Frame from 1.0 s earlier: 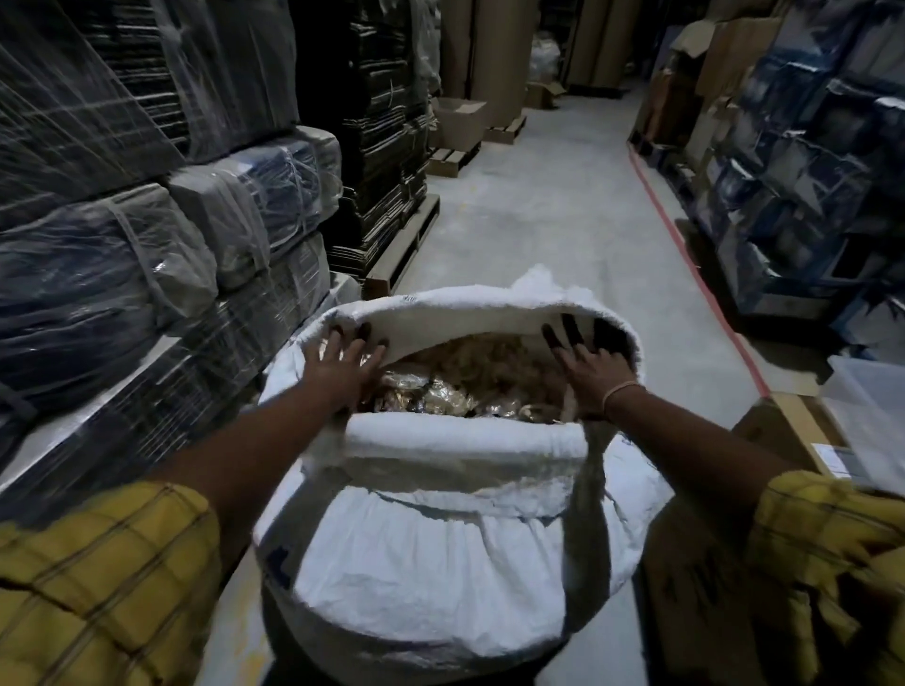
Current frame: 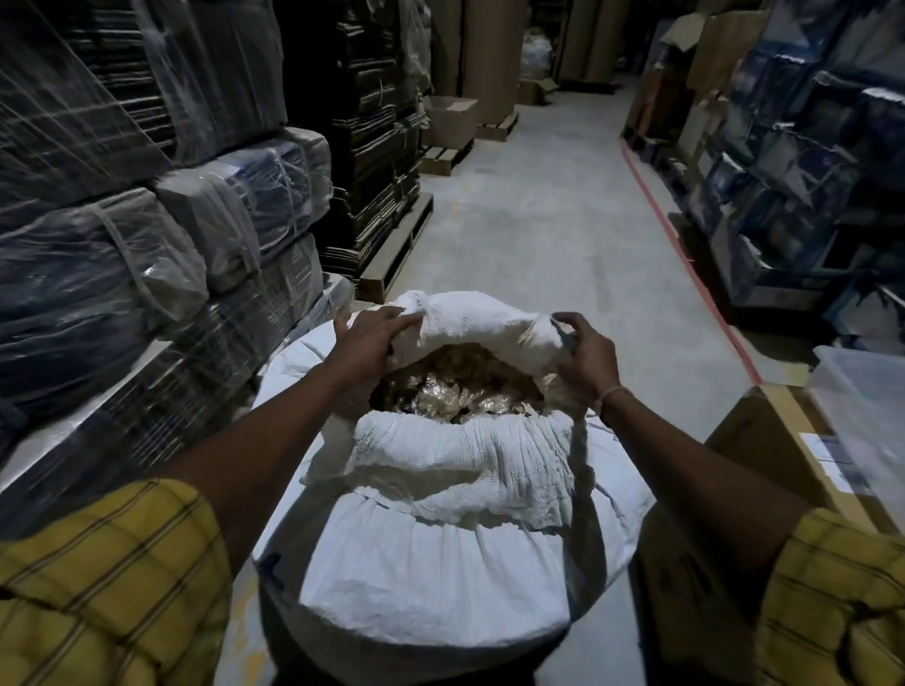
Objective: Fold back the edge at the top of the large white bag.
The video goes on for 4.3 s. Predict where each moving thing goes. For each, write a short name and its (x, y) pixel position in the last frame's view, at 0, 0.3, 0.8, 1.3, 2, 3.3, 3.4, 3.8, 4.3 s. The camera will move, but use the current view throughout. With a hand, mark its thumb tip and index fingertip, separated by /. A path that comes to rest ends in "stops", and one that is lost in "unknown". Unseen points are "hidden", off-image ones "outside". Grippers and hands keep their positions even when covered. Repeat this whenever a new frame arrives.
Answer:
large white woven sack: (452, 474) (460, 478) (451, 474) (445, 480) (449, 487) (447, 482) (447, 487) (450, 497) (445, 507)
left hand: (381, 358)/(423, 320) (370, 311)/(401, 317) (390, 361)/(403, 328) (407, 415)/(401, 335) (387, 375)/(395, 336) (418, 330)/(414, 304) (414, 366)/(423, 346) (412, 477)/(423, 413) (420, 486)/(432, 448)
right hand: (567, 360)/(552, 326) (585, 372)/(578, 364) (559, 375)/(563, 362) (514, 385)/(548, 343) (539, 371)/(553, 348) (526, 318)/(534, 307) (518, 353)/(517, 339) (535, 454)/(497, 411) (526, 479)/(539, 449)

